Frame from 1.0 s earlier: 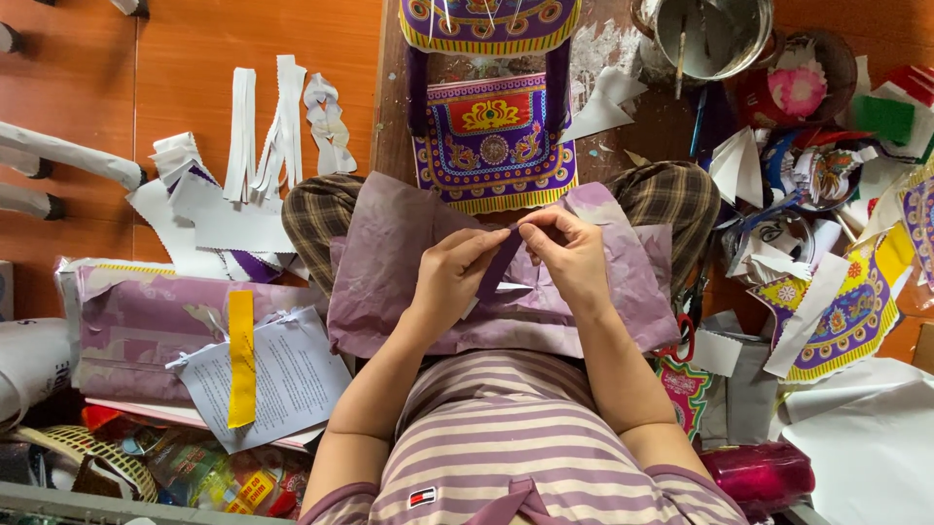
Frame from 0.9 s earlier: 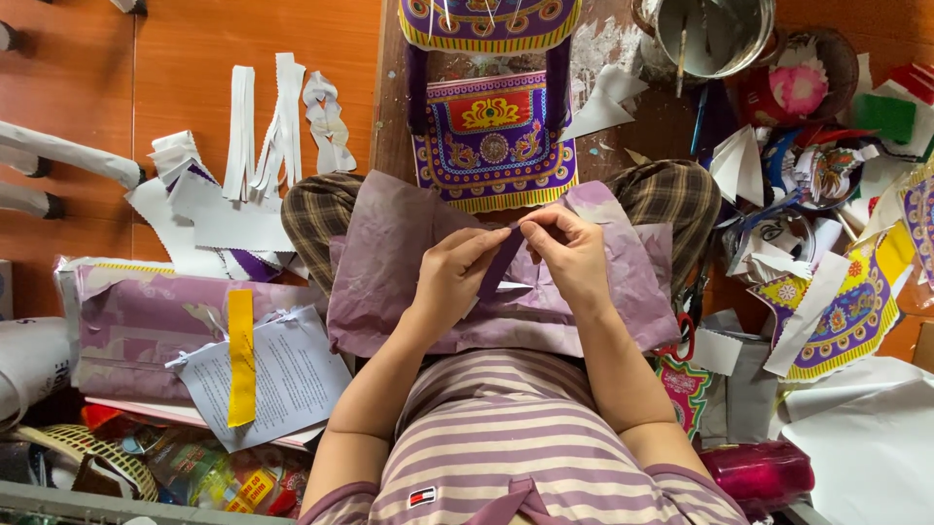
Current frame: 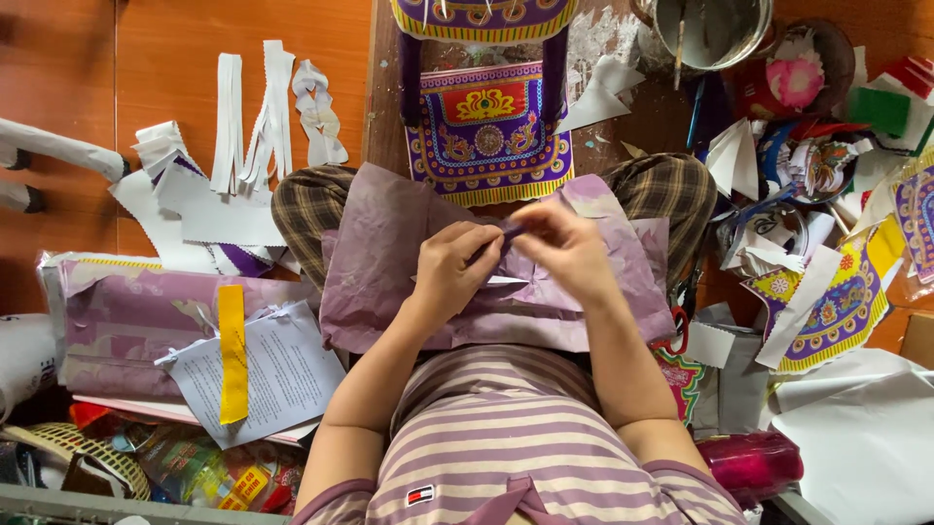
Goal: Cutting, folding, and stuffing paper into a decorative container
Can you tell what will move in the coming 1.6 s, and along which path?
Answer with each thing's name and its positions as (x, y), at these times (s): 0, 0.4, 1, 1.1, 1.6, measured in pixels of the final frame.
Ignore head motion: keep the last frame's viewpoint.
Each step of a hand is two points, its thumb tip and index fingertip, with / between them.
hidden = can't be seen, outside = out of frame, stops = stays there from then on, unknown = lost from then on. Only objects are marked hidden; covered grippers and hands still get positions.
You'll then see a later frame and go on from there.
purple paper triangle: (501, 244) (505, 255) (490, 268) (491, 274) (504, 241)
left hand: (503, 240)/(506, 236) (473, 241)/(478, 244) (464, 276)/(486, 262) (461, 289)/(481, 286) (506, 258)/(499, 273)
right hand: (521, 232)/(517, 226) (545, 220)/(548, 219) (535, 255)/(532, 246) (536, 264)/(531, 261) (525, 247)/(516, 211)

